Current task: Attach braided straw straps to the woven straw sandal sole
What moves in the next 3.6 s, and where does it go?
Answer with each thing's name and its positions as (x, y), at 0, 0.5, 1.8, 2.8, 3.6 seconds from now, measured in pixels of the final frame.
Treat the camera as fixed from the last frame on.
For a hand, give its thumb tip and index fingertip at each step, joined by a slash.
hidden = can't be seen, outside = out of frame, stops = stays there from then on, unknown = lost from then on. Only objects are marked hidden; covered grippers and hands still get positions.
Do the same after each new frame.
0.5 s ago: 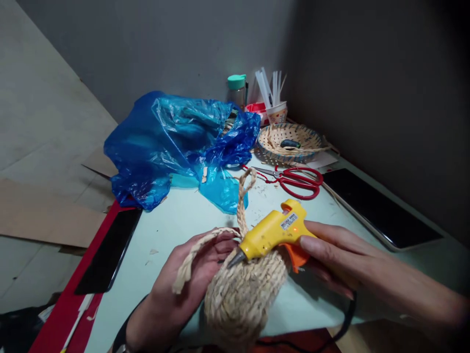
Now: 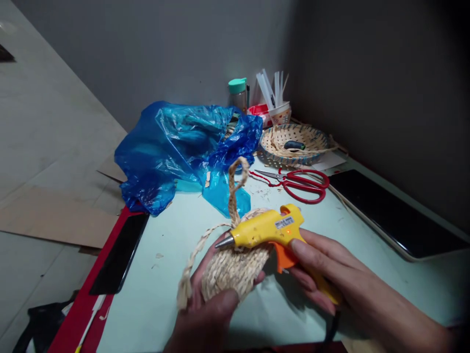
woven straw sandal with braided straps: hidden (222, 262) (229, 253) (256, 280) (257, 287)
yellow hot glue gun: (275, 230) (273, 250) (284, 245) (327, 230) (339, 236)
right hand: (287, 240)/(301, 274) (287, 261)/(284, 288) (301, 240)/(310, 276) (340, 243)/(324, 212) (310, 304)/(273, 304)

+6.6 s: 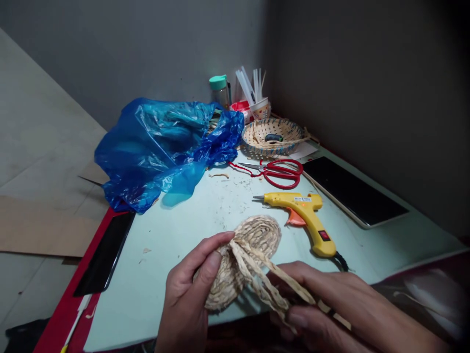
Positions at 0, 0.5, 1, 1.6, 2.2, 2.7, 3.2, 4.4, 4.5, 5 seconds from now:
woven straw sandal with braided straps: (242, 259) (242, 261) (238, 258) (228, 263) (223, 295) (227, 323) (238, 297) (258, 309) (253, 305) (251, 264)
left hand: (223, 245)/(229, 236) (229, 252)/(236, 239) (243, 272)/(236, 235) (232, 272)/(231, 245) (225, 286)/(227, 258) (229, 291)/(234, 263) (239, 282)/(248, 259) (240, 279)/(245, 246) (237, 283)/(245, 266) (236, 261)/(245, 254)

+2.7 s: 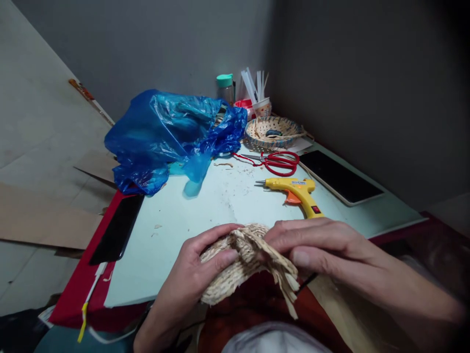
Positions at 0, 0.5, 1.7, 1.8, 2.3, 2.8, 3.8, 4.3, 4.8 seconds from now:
woven straw sandal with braided straps: (241, 261) (248, 246) (266, 250) (262, 246) (258, 224) (250, 222) (250, 234) stops
left hand: (239, 247)/(242, 229) (247, 240)/(254, 224) (248, 237)/(253, 210) (246, 240)/(254, 222) (244, 226)/(252, 220) (236, 222)/(242, 221) (263, 256)/(249, 248) (268, 266)/(256, 267) (257, 266)/(254, 267)
right hand: (285, 259)/(258, 266) (284, 269)/(286, 263) (286, 246)/(274, 220) (280, 239)/(269, 217) (259, 213)/(256, 195) (260, 214)/(258, 199) (272, 255)/(256, 227) (272, 266)/(262, 249) (275, 265)/(278, 278)

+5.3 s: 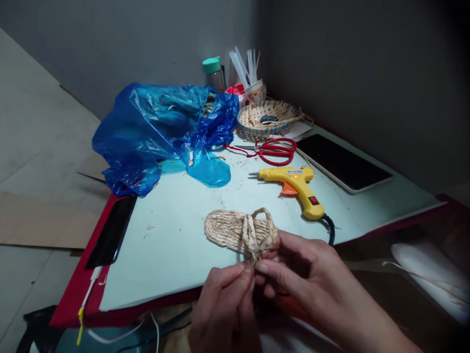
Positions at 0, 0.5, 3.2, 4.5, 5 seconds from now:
left hand: (245, 283)/(260, 271) (242, 278)/(258, 261) (239, 253)/(252, 243) unknown
right hand: (255, 261)/(261, 270) (259, 253)/(267, 261) unknown

